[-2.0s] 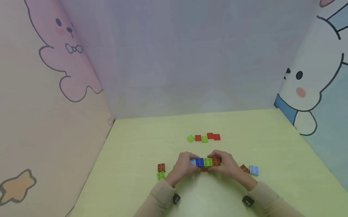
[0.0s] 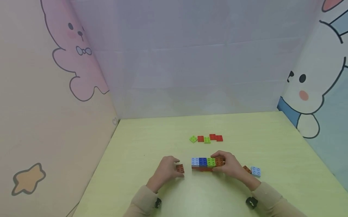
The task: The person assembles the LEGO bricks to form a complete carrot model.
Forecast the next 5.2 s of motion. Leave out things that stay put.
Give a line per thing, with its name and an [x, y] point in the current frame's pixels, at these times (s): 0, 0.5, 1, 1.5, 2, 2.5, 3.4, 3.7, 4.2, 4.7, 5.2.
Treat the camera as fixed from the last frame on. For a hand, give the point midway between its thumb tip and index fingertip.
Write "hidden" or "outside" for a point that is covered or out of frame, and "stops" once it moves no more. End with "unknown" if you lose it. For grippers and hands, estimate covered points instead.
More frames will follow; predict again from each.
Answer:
brown LEGO brick: [180, 168] [180, 169] [181, 170] [181, 162] [187, 157] [196, 158] [199, 159] stops
left hand: [181, 170] [181, 172] [181, 171] [182, 164] [189, 159] [198, 159] [201, 160] stops

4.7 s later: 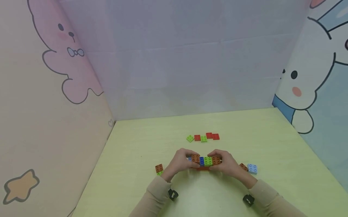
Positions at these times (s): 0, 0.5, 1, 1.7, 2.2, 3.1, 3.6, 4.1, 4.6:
right hand: [207, 162] [208, 162] [207, 162] [208, 162] [207, 162] [215, 162] [229, 163] [236, 169] [240, 169]

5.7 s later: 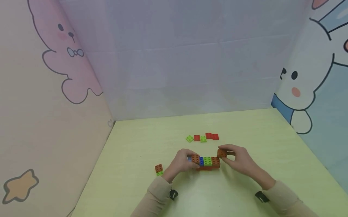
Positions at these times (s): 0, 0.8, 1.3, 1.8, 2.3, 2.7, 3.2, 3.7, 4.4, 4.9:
brown LEGO brick: [222, 154] [214, 158] stops
right hand: [219, 154] [210, 158] [208, 160] stops

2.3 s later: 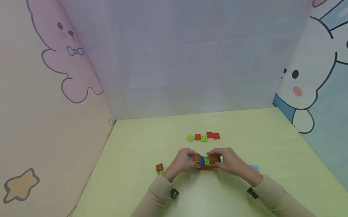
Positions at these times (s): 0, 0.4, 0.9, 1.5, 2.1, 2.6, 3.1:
left hand: [199, 161] [199, 161] [199, 161] [199, 162] [199, 162] [194, 163] [176, 167]

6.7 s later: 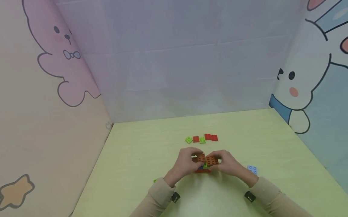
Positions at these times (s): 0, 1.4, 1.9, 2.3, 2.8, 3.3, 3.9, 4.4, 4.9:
left hand: [204, 159] [204, 163] [204, 165] [204, 164] [204, 164] [200, 165] [177, 164] [162, 182] [161, 184]

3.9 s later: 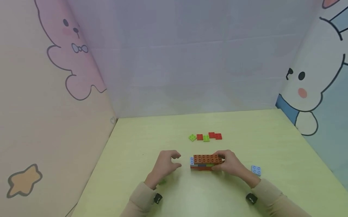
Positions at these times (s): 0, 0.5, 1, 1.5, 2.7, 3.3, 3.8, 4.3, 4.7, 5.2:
lime green LEGO brick: [162, 181] [162, 181] [164, 178] [178, 165] [200, 156] stops
left hand: [180, 161] [165, 178] [164, 179] [178, 166] [201, 157] [203, 158] stops

